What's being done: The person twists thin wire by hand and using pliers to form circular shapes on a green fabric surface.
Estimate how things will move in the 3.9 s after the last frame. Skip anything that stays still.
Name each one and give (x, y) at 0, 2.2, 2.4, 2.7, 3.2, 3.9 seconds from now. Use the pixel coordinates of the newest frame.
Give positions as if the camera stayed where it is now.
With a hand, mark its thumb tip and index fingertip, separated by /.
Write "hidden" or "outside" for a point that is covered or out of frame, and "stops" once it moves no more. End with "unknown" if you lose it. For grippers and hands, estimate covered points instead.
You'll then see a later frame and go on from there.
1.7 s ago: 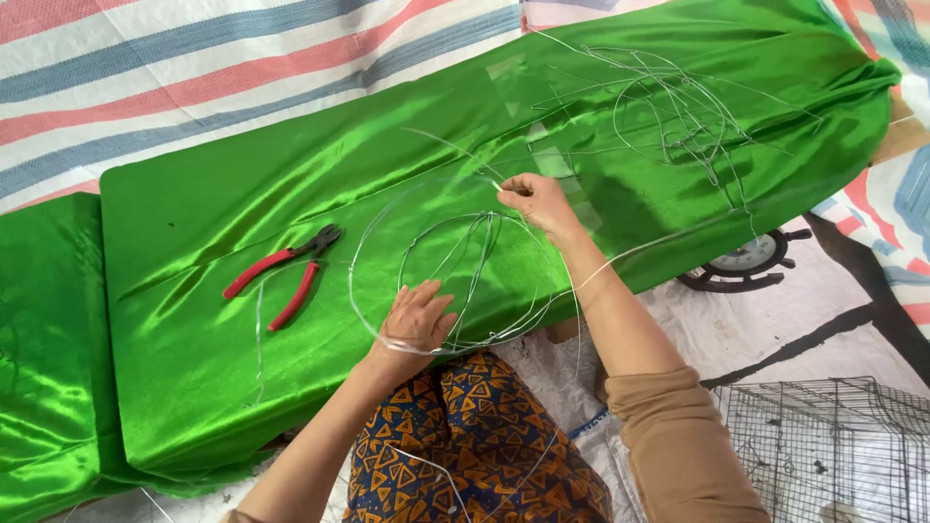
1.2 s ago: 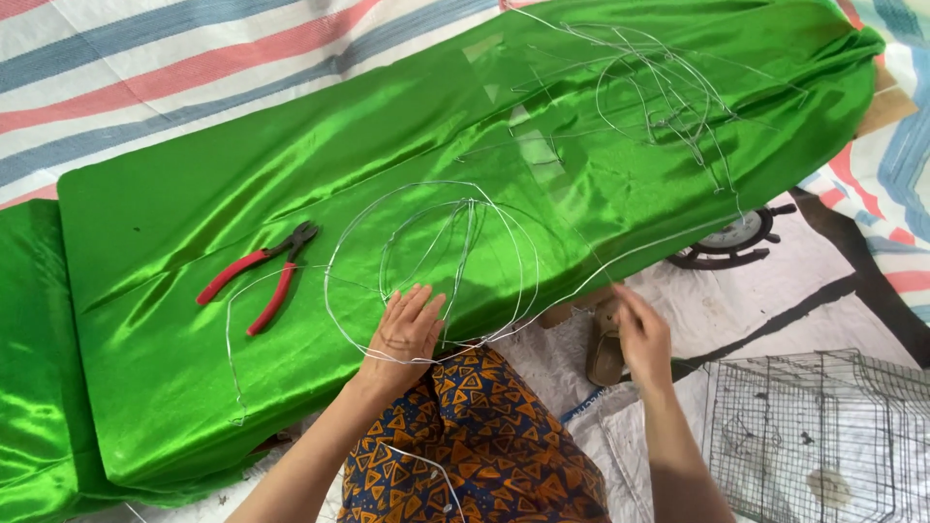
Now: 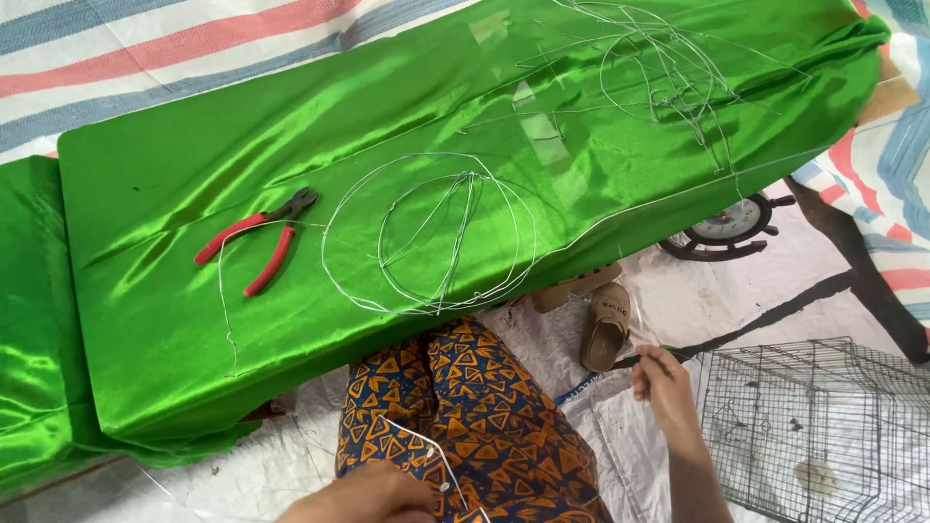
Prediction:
red-handled pliers: (272, 228) (259, 288) (298, 339) (391, 396) (368, 400) (322, 327)
long thin wire strand: (634, 340) hidden outside (363, 497) (325, 502) outside
circular wire frame: (432, 235) (432, 235) (432, 235) (434, 255) (434, 246) (432, 232)
right hand: (644, 361)/(635, 352) (286, 315)/(288, 306) (327, 355)/(330, 359) (400, 412)/(416, 407) (397, 404)/(397, 405) (346, 336)/(344, 330)

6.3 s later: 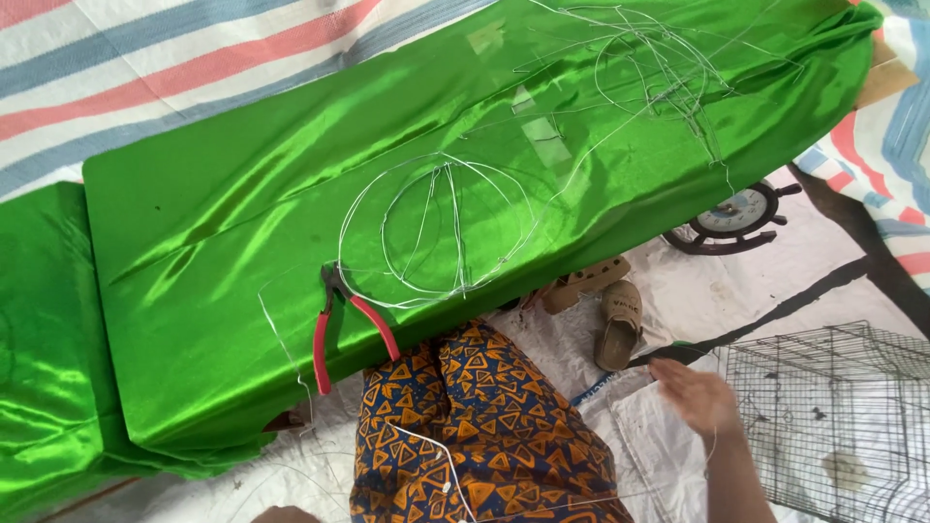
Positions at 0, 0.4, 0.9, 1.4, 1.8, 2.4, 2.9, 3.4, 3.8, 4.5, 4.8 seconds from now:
long thin wire strand: (647, 370) (737, 359) (652, 292) (604, 256) (622, 258) (689, 331) (537, 301) (604, 301) (608, 303) (558, 295) (560, 305)
circular wire frame: (437, 231) (437, 231) (437, 239) (448, 215) (453, 208) stops
left hand: (213, 521)/(204, 512) (261, 299)/(278, 285) (428, 214)/(452, 178) (457, 191)/(475, 149) (428, 170)/(429, 180) (586, 275)/(572, 231) (500, 315)/(537, 310) (581, 317)/(580, 296) (585, 320)/(590, 294) (544, 328)/(542, 292) (553, 327)/(549, 290)
right hand: (690, 372)/(657, 358) (746, 385)/(739, 366) (660, 313)/(654, 297) (612, 276)/(604, 260) (630, 275)/(624, 259) (690, 363)/(684, 345) (596, 345)/(576, 324) (672, 324)/(655, 300) (642, 303)/(654, 292) (571, 327)/(549, 299) (580, 359)/(551, 282)

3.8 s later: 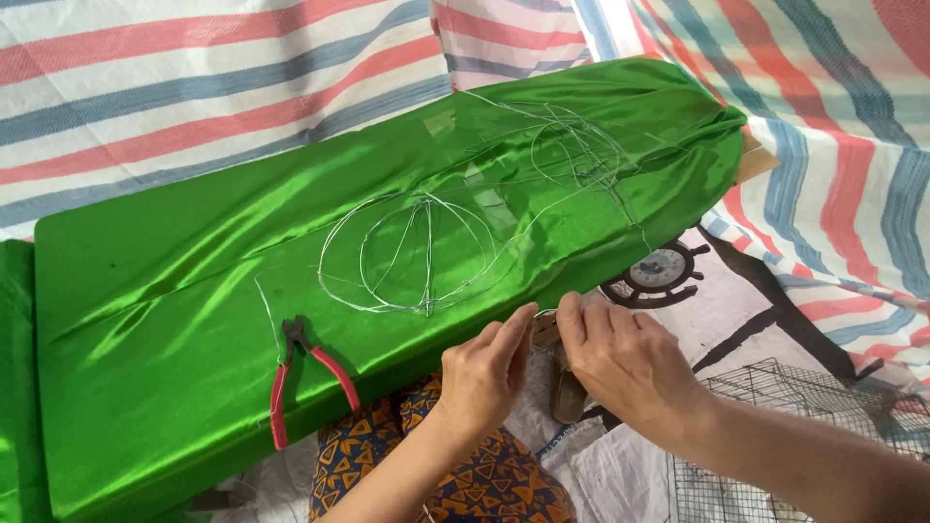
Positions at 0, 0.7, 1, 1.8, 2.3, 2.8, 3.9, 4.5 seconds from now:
long thin wire strand: (546, 312) (505, 310) (508, 316) (501, 335) (427, 354) (458, 385) (398, 417) (339, 452)
left hand: (529, 331)/(532, 306) (496, 344)/(492, 308) (504, 341)/(499, 308) (494, 359)/(491, 325) (410, 347)/(420, 386) (447, 377)/(413, 412) (392, 421)/(401, 434) (338, 450)/(335, 451)
right hand: (573, 310)/(580, 299) (517, 332)/(498, 311) (524, 352)/(499, 297) (505, 362)/(481, 323) (442, 371)/(437, 385) (469, 386)/(509, 388) (401, 403)/(418, 427) (335, 375)/(327, 337)

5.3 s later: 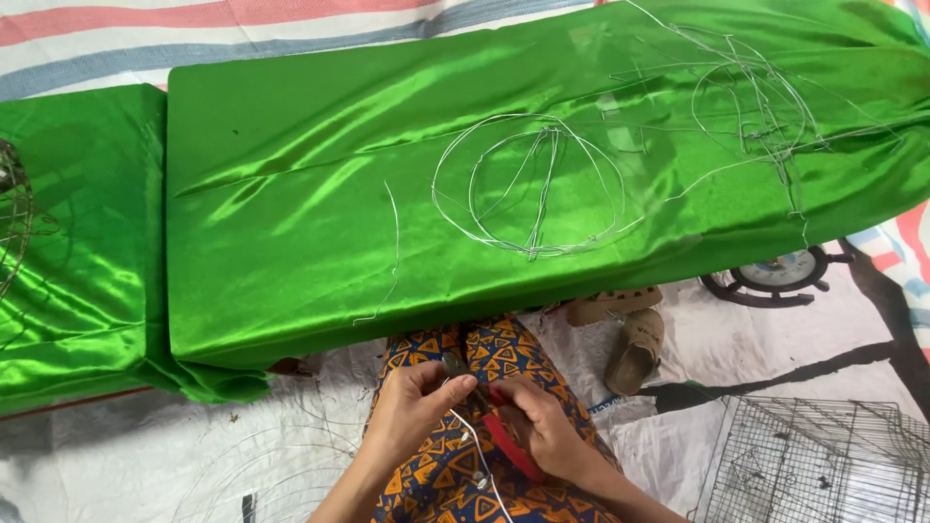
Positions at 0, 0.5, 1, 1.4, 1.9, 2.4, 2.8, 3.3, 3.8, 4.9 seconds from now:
red-handled pliers: (491, 418) (511, 419) (534, 411) (532, 406) (513, 389) (504, 378) (514, 378) (518, 375) (510, 363) (481, 319)
long thin wire strand: (453, 378) (468, 375) (467, 369) (464, 365) (455, 352) (455, 331) (456, 324) (439, 336) (431, 344) (456, 350)
left hand: (471, 378)/(456, 404) (463, 383)/(446, 407) (455, 379)/(458, 371) (456, 377)/(457, 373) (444, 364)/(439, 380) (450, 334)/(458, 361) (451, 327)/(466, 342) (455, 337)/(442, 359) (450, 342)/(433, 350) (463, 356)/(448, 354)
right hand: (498, 405)/(486, 393) (519, 466)/(486, 436) (546, 457)/(509, 386) (542, 453)/(519, 432) (523, 421)/(513, 364) (520, 397)/(526, 348) (519, 413)/(509, 348) (527, 425)/(497, 372) (506, 403)/(491, 386) (460, 357)/(455, 323)

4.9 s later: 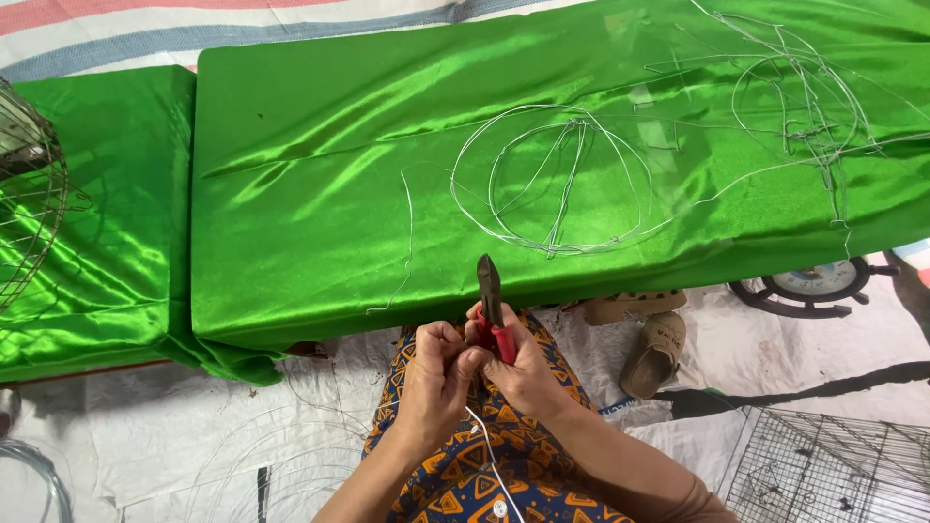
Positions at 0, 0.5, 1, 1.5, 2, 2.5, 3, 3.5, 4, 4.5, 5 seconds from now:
red-handled pliers: (494, 317) (504, 311) (502, 314) (512, 306) (518, 301) (476, 341) (490, 382) (489, 385) (489, 389) (486, 395) (479, 418)
long thin wire strand: (468, 346) (474, 345) (469, 352) (482, 348) (475, 340) (440, 337) (434, 336) (433, 335) (436, 334) (438, 338) (449, 353)
left hand: (474, 351)/(459, 349) (472, 358)/(464, 342) (469, 361)/(459, 359) (482, 359)/(471, 383) (471, 353)/(472, 364) (436, 351)/(450, 357) (427, 348)/(429, 368) (426, 348)/(415, 379) (429, 348)/(416, 381) (429, 352)/(418, 382) (440, 368)/(433, 391)
right hand: (471, 353)/(468, 318) (485, 347)/(479, 313) (476, 350)/(469, 322) (485, 347)/(481, 315) (492, 340)/(487, 307) (471, 369)/(454, 341) (489, 412)/(461, 387) (481, 413)/(475, 353) (477, 414)/(467, 358) (471, 417)/(467, 363) (466, 461)/(459, 382)

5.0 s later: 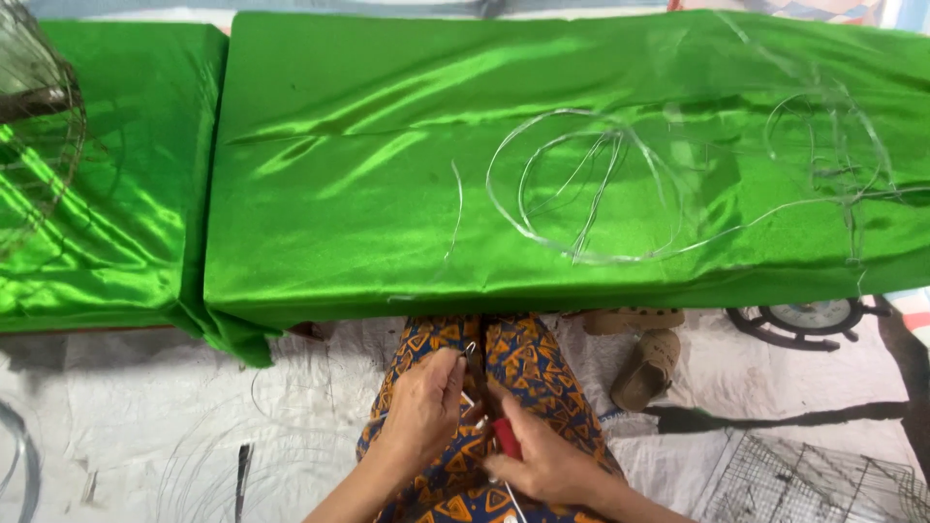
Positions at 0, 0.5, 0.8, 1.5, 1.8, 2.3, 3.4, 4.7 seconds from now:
red-handled pliers: (496, 417) (513, 426) (516, 432) (515, 442) (520, 428) (518, 395) (440, 234) (436, 217)
long thin wire strand: (469, 349) (473, 365) (475, 371) (477, 376) (479, 374) (480, 366) (446, 349) (525, 314)
left hand: (460, 363)/(450, 386) (462, 382)/(461, 384) (465, 387)/(460, 399) (468, 396)/(466, 393) (472, 393)/(460, 405) (477, 383)/(476, 408) (437, 362)/(453, 349) (516, 331)/(526, 313)
right hand: (481, 459)/(476, 379) (518, 476)/(484, 395) (516, 474)/(485, 399) (512, 476)/(478, 427) (504, 437)/(493, 392) (528, 400)/(525, 369) (449, 265)/(443, 217) (522, 324)/(513, 330)

